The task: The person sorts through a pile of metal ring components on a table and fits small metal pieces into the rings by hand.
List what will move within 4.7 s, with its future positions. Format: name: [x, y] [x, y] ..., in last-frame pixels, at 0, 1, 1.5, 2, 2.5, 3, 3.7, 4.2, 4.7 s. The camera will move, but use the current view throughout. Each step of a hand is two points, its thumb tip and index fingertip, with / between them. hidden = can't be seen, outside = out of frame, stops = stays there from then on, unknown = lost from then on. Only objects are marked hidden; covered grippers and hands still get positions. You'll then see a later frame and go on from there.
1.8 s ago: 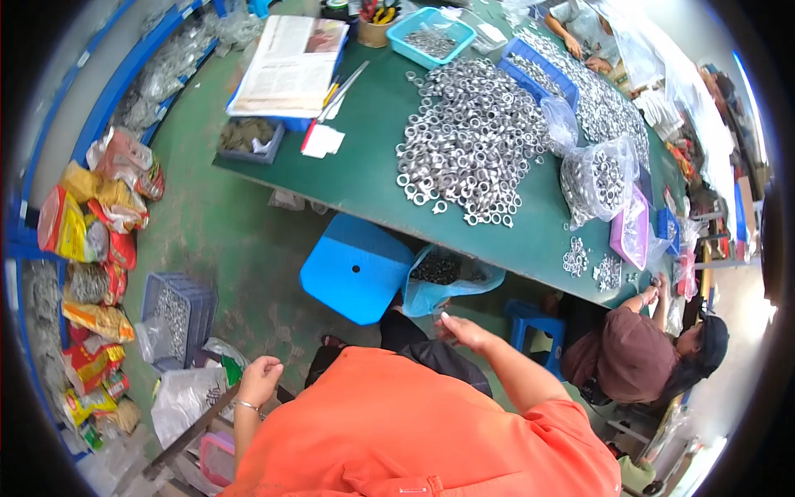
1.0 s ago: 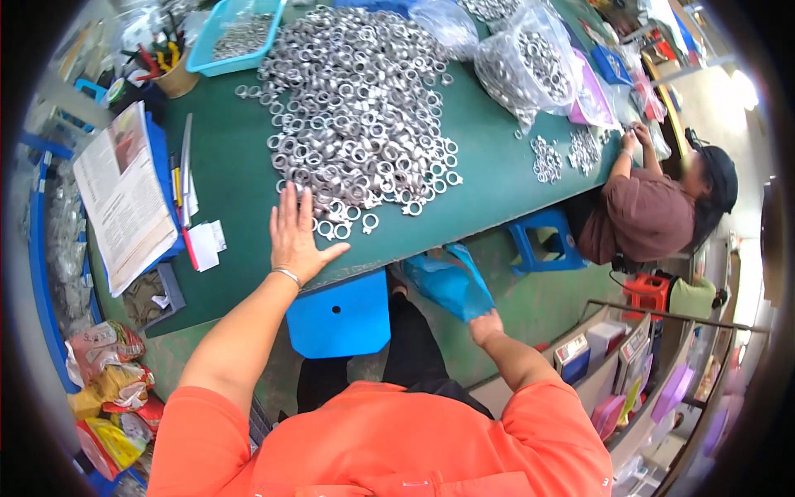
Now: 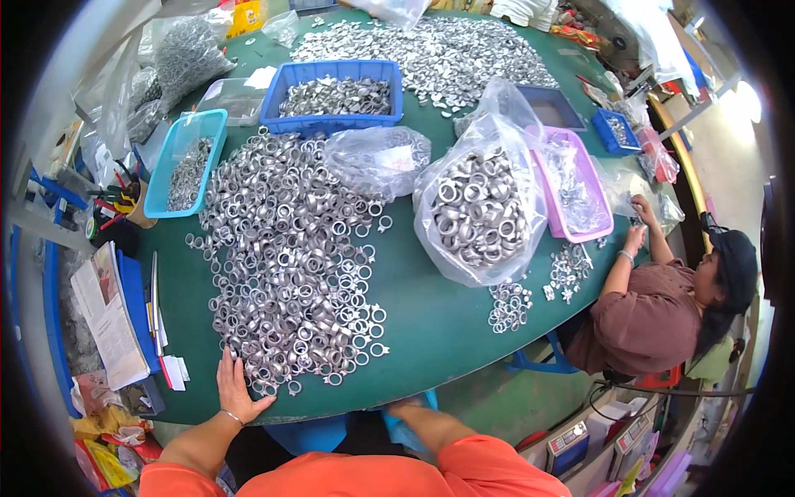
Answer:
blue plastic bag of metal parts: [407, 422] [453, 401] [420, 418] [393, 422] stops
pile of silver metal rings: [296, 255] [296, 255] [296, 255] [297, 260] [296, 261] [301, 260] [317, 263] [300, 275] [282, 283]
left hand: [272, 399]/[239, 359] [275, 389]/[244, 349] [282, 390]/[246, 348] [289, 385]/[246, 342] [296, 403]/[257, 359] [239, 292]/[225, 268] [212, 211]/[217, 208] [201, 221]/[223, 219] [253, 311]/[263, 291]
right hand: [391, 410]/[390, 405] [413, 420]/[417, 417] [395, 428]/[406, 426] [266, 321]/[264, 293] [268, 326]/[257, 301] [276, 229]/[280, 210] [230, 163]/[251, 161] [233, 258]/[230, 237] [276, 338]/[257, 323]

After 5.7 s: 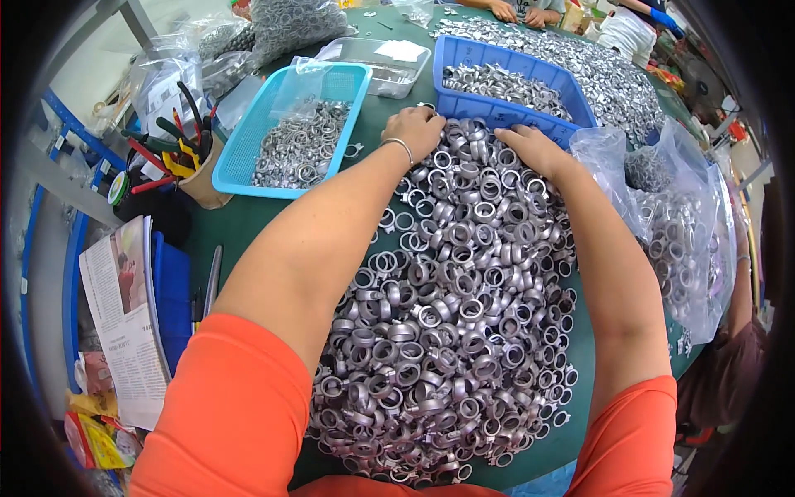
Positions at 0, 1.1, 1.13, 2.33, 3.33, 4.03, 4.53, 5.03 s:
blue plastic bag of metal parts: [547, 483] [547, 483] [547, 483] [548, 466] [513, 474] [491, 489] outside outside
pile of silver metal rings: [447, 317] [466, 349] [466, 353] [442, 402] stops
silver metal ring: hidden hidden hidden [561, 409] [561, 409] [505, 445] [473, 481] [476, 479]
left hand: [437, 119]/[427, 115] [459, 341]/[481, 326] [458, 355]/[481, 336] outside/[485, 474] [444, 456]/[444, 449] [448, 490]/[458, 478] outside outside/[461, 496]
right hand: [502, 132]/[511, 135] [461, 409]/[453, 381] [462, 417]/[455, 389] [554, 465]/[581, 473] [514, 492]/[533, 485] [507, 466]/[511, 460] [473, 494]/[477, 494] [474, 492]/[489, 489]

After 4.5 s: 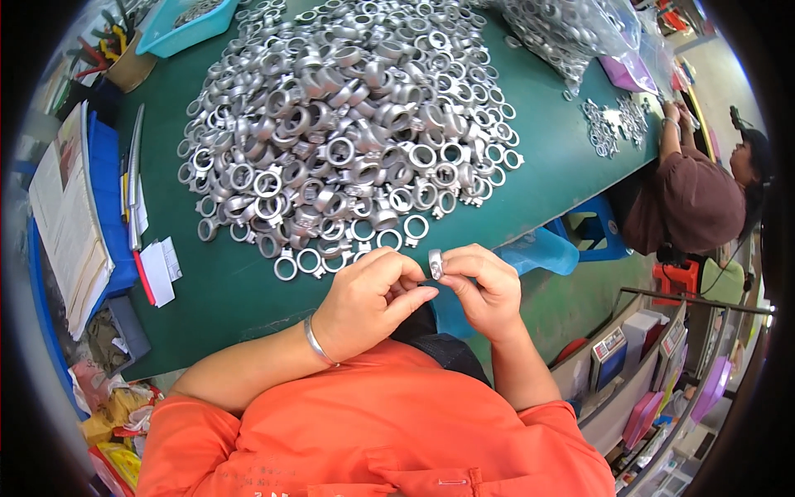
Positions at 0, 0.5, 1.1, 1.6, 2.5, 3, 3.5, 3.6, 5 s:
blue plastic bag of metal parts: [522, 258] [522, 258] [469, 290] [514, 265] [460, 302] [459, 303] [479, 298] stops
silver metal ring: [436, 263] [436, 254] [478, 282] hidden hidden hidden hidden hidden hidden
silver metal ring: [415, 227] [415, 227] [415, 227] [416, 227] [450, 241] [461, 257] hidden hidden hidden
left hand: [427, 294]/[416, 278] [418, 278]/[421, 266] [420, 327]/[417, 301] [419, 331]/[418, 302] [415, 331]/[419, 304] [415, 330]/[418, 303] [448, 283]/[452, 275] [442, 252]/[447, 240] [454, 263]/[457, 234]
right hand: [441, 277]/[443, 268] [440, 271]/[457, 259] [484, 296]/[489, 285] [411, 241]/[427, 231] [455, 261]/[481, 236] [461, 260]/[473, 241] [496, 264]/[489, 259] [494, 244]/[488, 234] [467, 266]/[470, 252]

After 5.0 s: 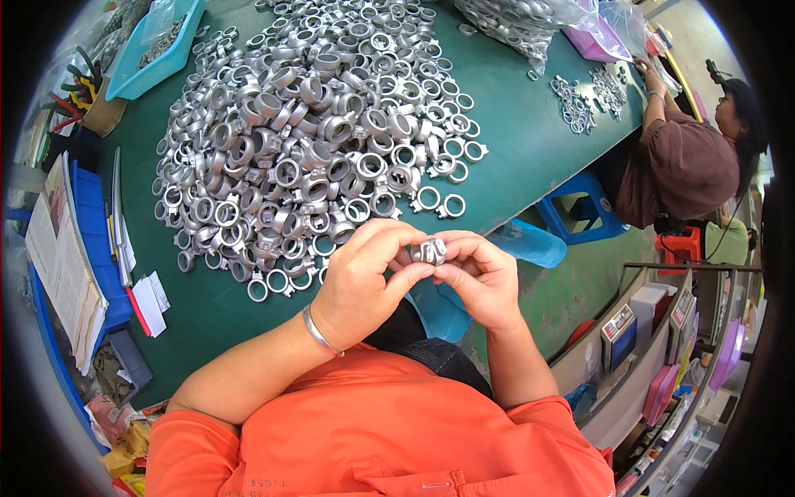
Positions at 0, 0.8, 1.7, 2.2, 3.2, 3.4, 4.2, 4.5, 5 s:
blue plastic bag of metal parts: [450, 304] [450, 304] [450, 304] [450, 304] [450, 304] [450, 304] [470, 297] [471, 293] [474, 290]
silver metal ring: [453, 205] [453, 205] [459, 221] [448, 255] [459, 281] [466, 286] hidden hidden hidden
silver metal ring: [429, 198] [429, 198] [425, 226] [423, 242] [443, 273] [449, 280] hidden hidden hidden
silver metal ring: hidden hidden hidden [455, 171] [455, 171] [455, 171] [455, 171] [452, 171] [464, 221]
left hand: [424, 268]/[421, 238] [428, 272]/[430, 231] [422, 249]/[419, 235] [416, 260]/[419, 224] [408, 279]/[424, 261] [414, 327]/[424, 316] [406, 322]/[401, 313] [400, 323]/[403, 310] [394, 331]/[404, 317]
right hand: [440, 269]/[441, 254] [447, 270]/[452, 254] [453, 234]/[465, 224] [443, 273]/[467, 238] [435, 291]/[457, 243] [444, 295]/[450, 264] [466, 288]/[462, 282] [455, 190]/[459, 172] [471, 236]/[471, 227]

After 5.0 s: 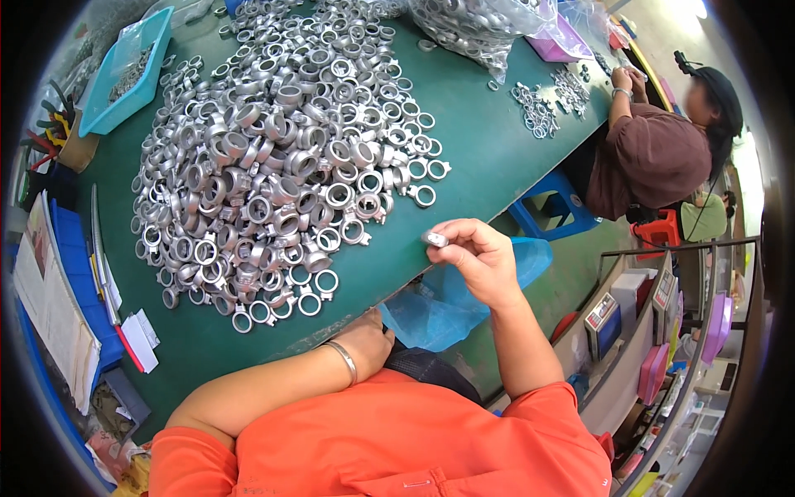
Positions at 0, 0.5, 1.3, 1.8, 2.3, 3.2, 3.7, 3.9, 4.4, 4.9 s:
silver metal ring: [425, 195] [423, 194] [412, 254] hidden hidden hidden hidden hidden hidden hidden
silver metal ring: hidden hidden hidden hidden [397, 237] [447, 272] hidden hidden hidden hidden
silver metal ring: hidden hidden hidden hidden hidden hidden [395, 214] [423, 220] [438, 249] [442, 258]
silver metal ring: hidden hidden hidden hidden hidden hidden hidden [405, 219] [411, 218] [420, 227]
left hand: [377, 347]/[386, 332] [385, 343]/[385, 329] [391, 348]/[386, 334] [386, 351]/[384, 338] [394, 354]/[386, 323] [390, 354]/[380, 327] [392, 346]/[381, 329] [402, 356]/[412, 342] [410, 248]/[409, 219] [414, 252]/[413, 238]
right hand: [441, 252]/[440, 244] [432, 207]/[433, 196] [413, 268]/[412, 239] [440, 264]/[425, 256] [397, 243]/[401, 228] [460, 273]/[450, 281] [394, 221]/[402, 208] [425, 224]/[421, 210] [434, 245]/[447, 225] [447, 250]/[446, 241]

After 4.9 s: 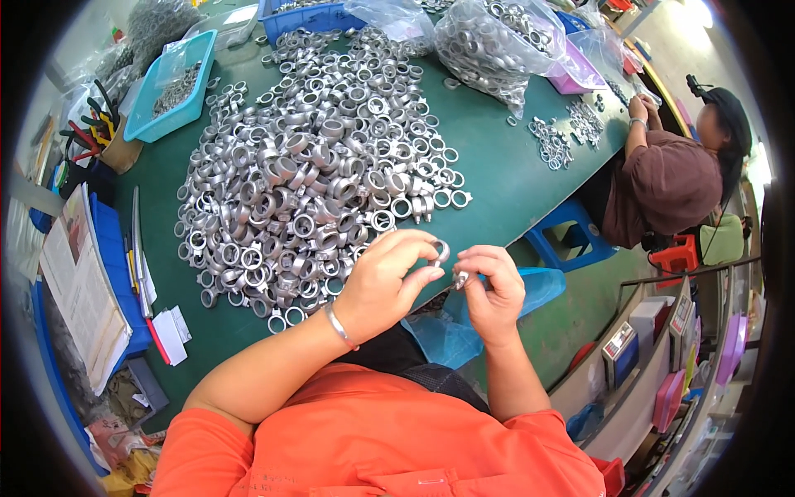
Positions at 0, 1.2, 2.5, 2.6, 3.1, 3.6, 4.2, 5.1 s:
silver metal ring: [460, 280] hidden hidden hidden hidden hidden hidden [437, 219]
right hand: [465, 273]/[464, 264] [425, 234]/[423, 221] [427, 230]/[427, 218] [428, 228]/[427, 217] [432, 226]/[438, 213] [439, 210]/[453, 189] [454, 196]/[465, 181] [440, 224]/[437, 207]

